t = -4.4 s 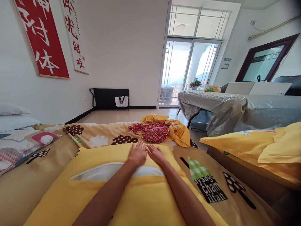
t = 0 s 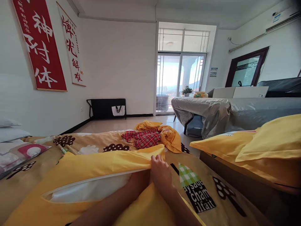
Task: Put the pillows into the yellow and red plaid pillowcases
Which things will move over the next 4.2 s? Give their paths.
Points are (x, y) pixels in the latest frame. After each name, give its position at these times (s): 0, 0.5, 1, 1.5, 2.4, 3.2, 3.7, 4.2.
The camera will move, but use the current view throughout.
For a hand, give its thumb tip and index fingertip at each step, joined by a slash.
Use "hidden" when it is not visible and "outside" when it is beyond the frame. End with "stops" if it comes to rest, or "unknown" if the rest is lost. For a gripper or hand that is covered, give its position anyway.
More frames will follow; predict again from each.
white pillow in yellow pillowcase: (101, 191) (101, 193) (101, 195) (102, 197) stops
right hand: (157, 164)/(152, 163) (150, 166)/(146, 162) (155, 165)/(149, 164) (153, 166)/(147, 158) (156, 166)/(150, 158) (155, 166)/(151, 162) (153, 164)/(152, 165) (154, 166)/(149, 161)

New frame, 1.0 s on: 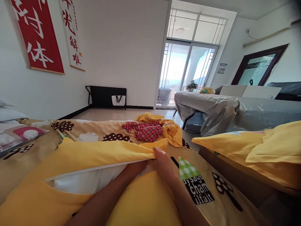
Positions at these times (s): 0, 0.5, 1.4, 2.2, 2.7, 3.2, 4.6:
right hand: (158, 158)/(152, 156) (156, 159)/(150, 150) (159, 159)/(154, 150) (159, 159)/(154, 155) (157, 157)/(156, 158) (158, 160)/(152, 153) (158, 159)/(152, 152)

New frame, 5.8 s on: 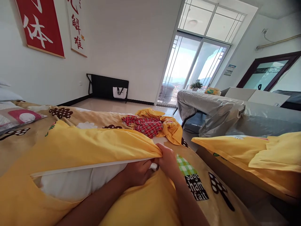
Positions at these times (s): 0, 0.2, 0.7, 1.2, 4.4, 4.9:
right hand: (156, 157)/(154, 155) (157, 157)/(152, 151) (157, 156)/(150, 148) (157, 156)/(150, 149) (153, 159)/(152, 156) (154, 157)/(157, 156)

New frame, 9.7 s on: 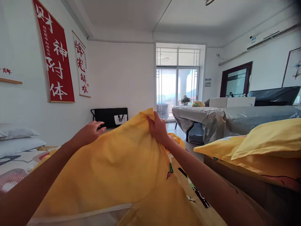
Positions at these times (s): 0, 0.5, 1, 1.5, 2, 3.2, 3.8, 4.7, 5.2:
white pillow in yellow pillowcase: (108, 201) (116, 203) (117, 196) (127, 189) (124, 187) (123, 182) (121, 182) (110, 191) (111, 186)
left hand: (114, 122)/(112, 116) (153, 120)/(149, 126) (152, 122)/(147, 125) (160, 132)/(156, 134) (156, 130)/(153, 133) (144, 126)/(142, 129) (137, 145)/(136, 142) (123, 169)/(124, 163) unknown
right hand: (148, 117)/(148, 119) (156, 136)/(157, 134) (157, 151)/(155, 154) (164, 151)/(160, 155) (158, 159)/(154, 160) (156, 165)/(156, 168) (160, 166)/(160, 165) (168, 189)/(167, 187) (172, 191)/(172, 190)

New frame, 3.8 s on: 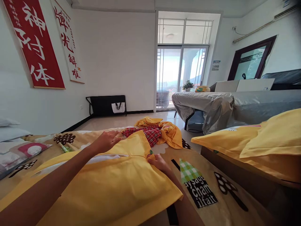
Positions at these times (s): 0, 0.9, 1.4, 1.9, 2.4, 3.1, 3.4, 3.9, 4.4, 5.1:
white pillow in yellow pillowcase: (99, 179) (85, 190) (88, 183) (74, 181) (81, 184) (75, 196) (74, 196) (75, 196) (75, 193) (74, 195)
left hand: (120, 137)/(121, 133) (102, 164)/(107, 157) unknown
right hand: (148, 161)/(149, 158) (154, 187)/(154, 184) (159, 190)/(159, 186) (152, 185)/(151, 178) (154, 202)/(154, 195) (155, 198)/(159, 197) (153, 199)/(155, 195) (155, 199)/(154, 195) (155, 196)/(154, 195) (159, 195)/(157, 194)

